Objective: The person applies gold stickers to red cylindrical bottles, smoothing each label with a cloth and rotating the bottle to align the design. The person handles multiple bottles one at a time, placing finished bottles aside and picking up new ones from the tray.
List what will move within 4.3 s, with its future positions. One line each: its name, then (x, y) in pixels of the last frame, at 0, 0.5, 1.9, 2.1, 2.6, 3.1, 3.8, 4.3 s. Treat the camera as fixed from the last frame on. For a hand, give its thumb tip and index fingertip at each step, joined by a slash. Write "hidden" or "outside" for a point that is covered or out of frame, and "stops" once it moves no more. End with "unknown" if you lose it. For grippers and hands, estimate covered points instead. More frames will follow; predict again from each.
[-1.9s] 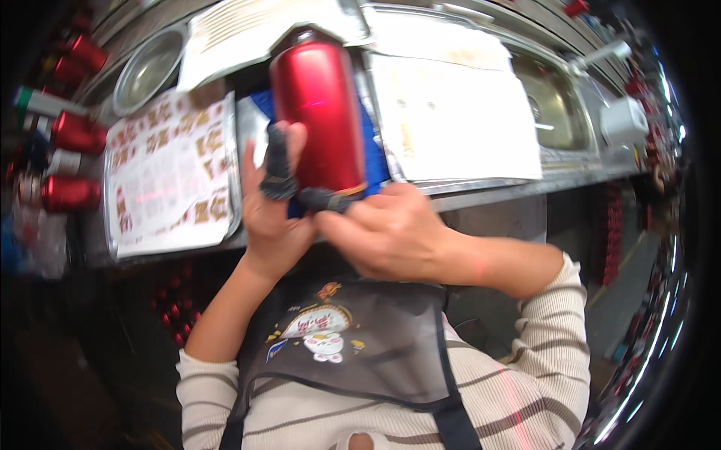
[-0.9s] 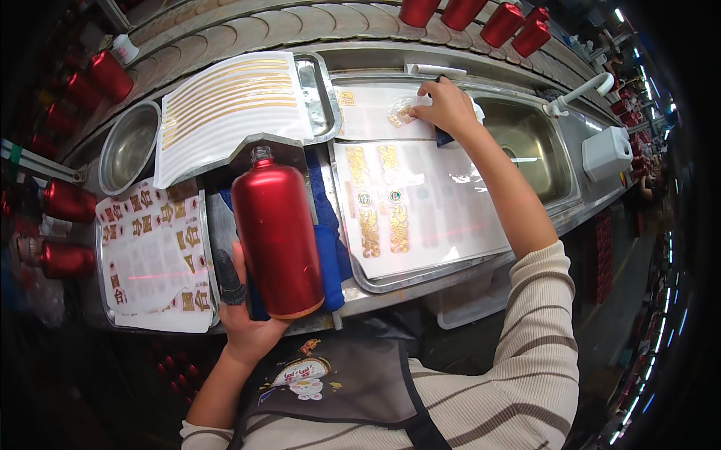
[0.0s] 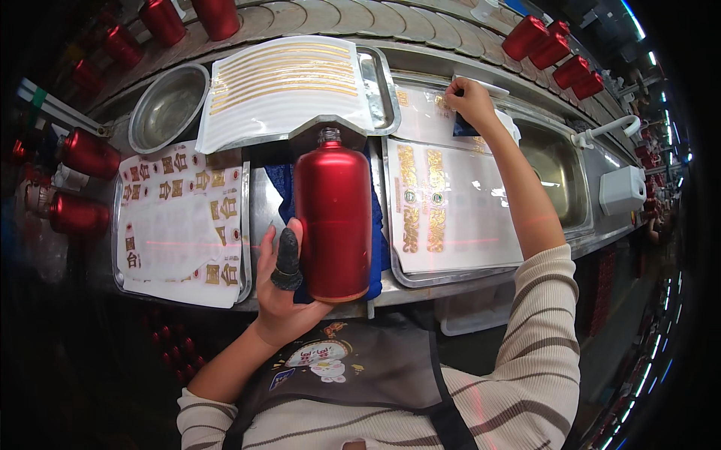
red bottle: (333, 219) (346, 207) (345, 212) (346, 211) (345, 212) (342, 212) (350, 213) (357, 205)
blue scraper: (464, 126) (477, 230) (380, 283) (381, 281) (380, 279) (385, 272) (372, 141) (315, 295)
small square gold sticker: (439, 103) (421, 184) (331, 218) (332, 215) (332, 215) (331, 215) (333, 219) (339, 216)
left hand: (348, 290)/(294, 224) (346, 291)/(301, 218) (330, 231)/(313, 204) (329, 228)/(314, 200) (321, 218)/(313, 193) (321, 222)/(310, 192) (336, 248)/(316, 200) (291, 232)/(307, 188)
right hand: (448, 98)/(450, 96) (446, 170)/(451, 153) (343, 230)/(371, 179) (344, 222)/(374, 174) (348, 218)/(372, 175) (356, 208)/(375, 175) (371, 145)/(364, 130) (340, 305)/(323, 306)

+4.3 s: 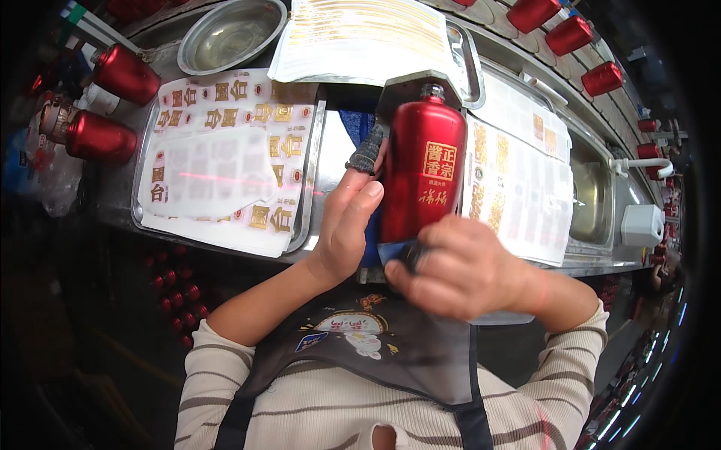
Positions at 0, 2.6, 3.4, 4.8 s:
red bottle: (424, 171) (428, 145) (428, 179) (428, 179)
blue scraper: (397, 253) (445, 215) (497, 264) (488, 247)
left hand: (376, 180)/(392, 139) (424, 324)/(395, 221) (163, 159)/(151, 149) (167, 146)/(155, 141)
right hand: (418, 267)/(409, 266) (396, 244)/(396, 241) (504, 209)/(500, 194) (491, 192)/(488, 180)

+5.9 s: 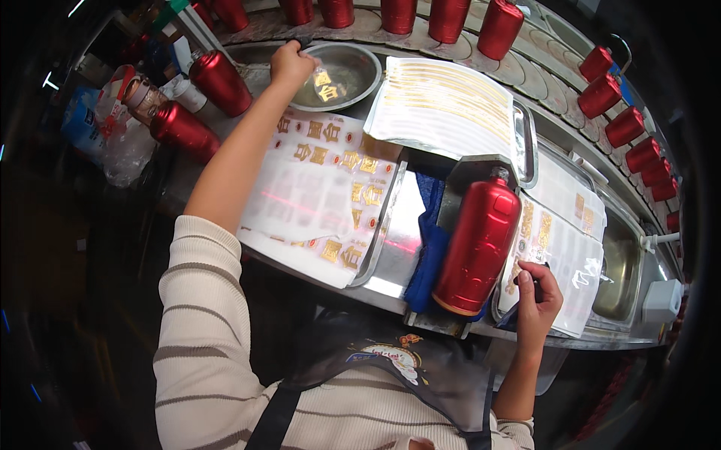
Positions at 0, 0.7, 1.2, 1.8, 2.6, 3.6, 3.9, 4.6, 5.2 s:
blue scraper: (509, 316) (496, 303) (501, 326) (484, 302) (481, 303) (494, 293) (501, 256) (502, 256) (507, 255)
large gold two-character sticker: (324, 84) (371, 144) (539, 290) (517, 250) (516, 246) (501, 235) (506, 235) (503, 230) (510, 231)
left hand: (314, 64)/(303, 57) (345, 111)/(340, 106) (501, 203)/(497, 183) (495, 197)/(489, 185) (496, 196)/(491, 183) (467, 261)/(450, 191) (475, 261)/(455, 191) (474, 264)/(456, 196) (475, 230)/(453, 186)
right hand: (522, 272)/(520, 266) (460, 307)/(507, 252) (492, 289)/(511, 243) (485, 261)/(504, 227) (479, 262)/(505, 226) (491, 250)/(515, 214) (498, 200)/(514, 178) (493, 201)/(509, 178) (509, 199)/(510, 180)

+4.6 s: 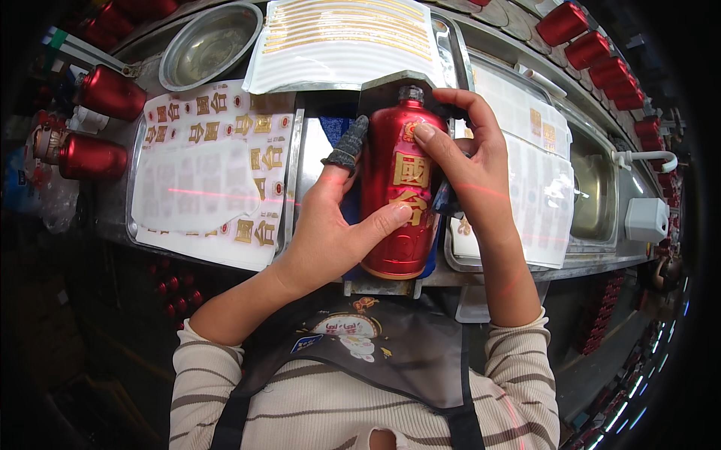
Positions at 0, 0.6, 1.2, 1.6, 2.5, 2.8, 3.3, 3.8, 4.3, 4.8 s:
blue scraper: (443, 197) (450, 194) (438, 203) (440, 201) (435, 256) (436, 255) (434, 258) stops
left hand: (405, 214)/(370, 133) (395, 174)/(361, 123) (406, 119)/(381, 107) (423, 118)/(394, 107) (404, 182)/(362, 164) (405, 183)/(363, 160) (400, 209)/(361, 179) (396, 209)/(359, 174) (400, 214)/(366, 150) (403, 222)/(367, 161)
right hand: (414, 130)/(435, 99) (437, 124)/(436, 100) (417, 135)/(428, 108) (423, 136)/(430, 106) (427, 193)/(444, 152) (430, 194)/(446, 150) (422, 202)/(443, 153) (418, 205)/(443, 153) (421, 205)/(446, 152) (410, 211)/(444, 152)

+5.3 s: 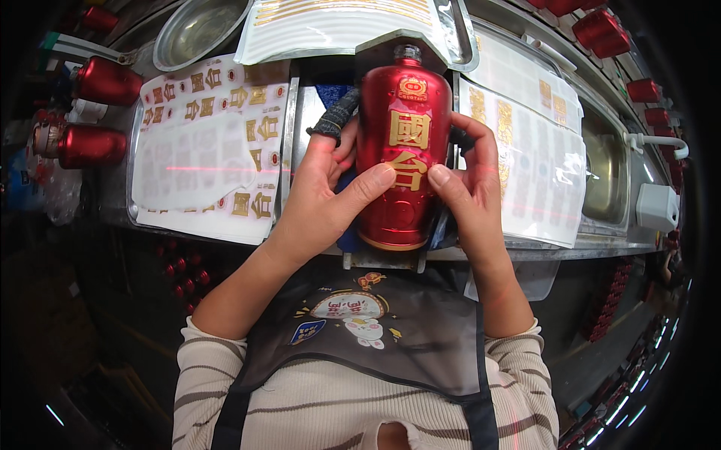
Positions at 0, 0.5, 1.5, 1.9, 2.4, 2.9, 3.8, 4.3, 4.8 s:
blue scraper: (440, 229) (437, 230) (438, 107) (486, 84) (480, 131) (482, 126) (424, 185) (450, 191) (465, 170)
large gold two-character sticker: (408, 137) (410, 138) (416, 150) (417, 141) (413, 144) (416, 135) (417, 120) (395, 123) (397, 128)
left hand: (389, 171)/(363, 113) (392, 175)/(366, 122) (411, 190)/(373, 128) (409, 195)/(379, 114) (405, 127)/(394, 92) (408, 168)/(391, 142) (375, 162)/(372, 117) (390, 167)/(372, 114) (398, 196)/(404, 164)
right hand: (422, 173)/(450, 116) (421, 170)/(448, 116) (431, 118)/(440, 87) (467, 79)/(487, 66) (475, 119)/(496, 110) (474, 117)/(495, 107) (435, 208)/(427, 192) (462, 179)/(482, 174) (469, 158)/(476, 144)

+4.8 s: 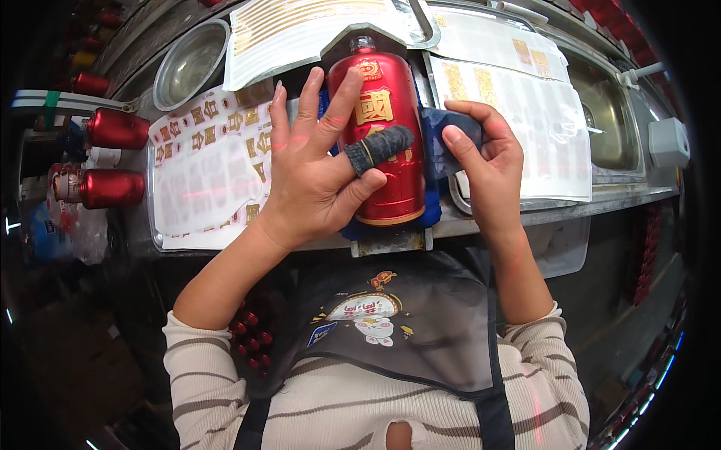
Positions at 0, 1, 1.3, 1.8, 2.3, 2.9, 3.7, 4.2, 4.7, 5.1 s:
blue scraper: (448, 139) (436, 197) (433, 193) (435, 192) (440, 87) (478, 143) (540, 185) (563, 172) (589, 159) (600, 164)
long ornate gold sticker: (486, 90) (486, 90) (486, 90) (486, 90) (486, 90) (486, 90) (486, 90) (524, 112) (547, 109) (572, 120)
left hand: (385, 177)/(388, 147) (355, 133)/(358, 109) (378, 134)/(374, 112) (365, 83)/(365, 75) (386, 221)/(389, 184) outside/(490, 449) outside/(555, 421) (331, 252)/(325, 188) (305, 200)/(301, 159) (304, 190)/(300, 151)
right hand: (449, 126)/(454, 113) (399, 186)/(411, 163) (397, 179)/(410, 159) (397, 178)/(412, 156) (433, 89)/(443, 36) (474, 124)/(483, 106) (517, 132)/(521, 137) (540, 145)/(565, 124) (572, 125)/(579, 132) (597, 125)/(603, 128)

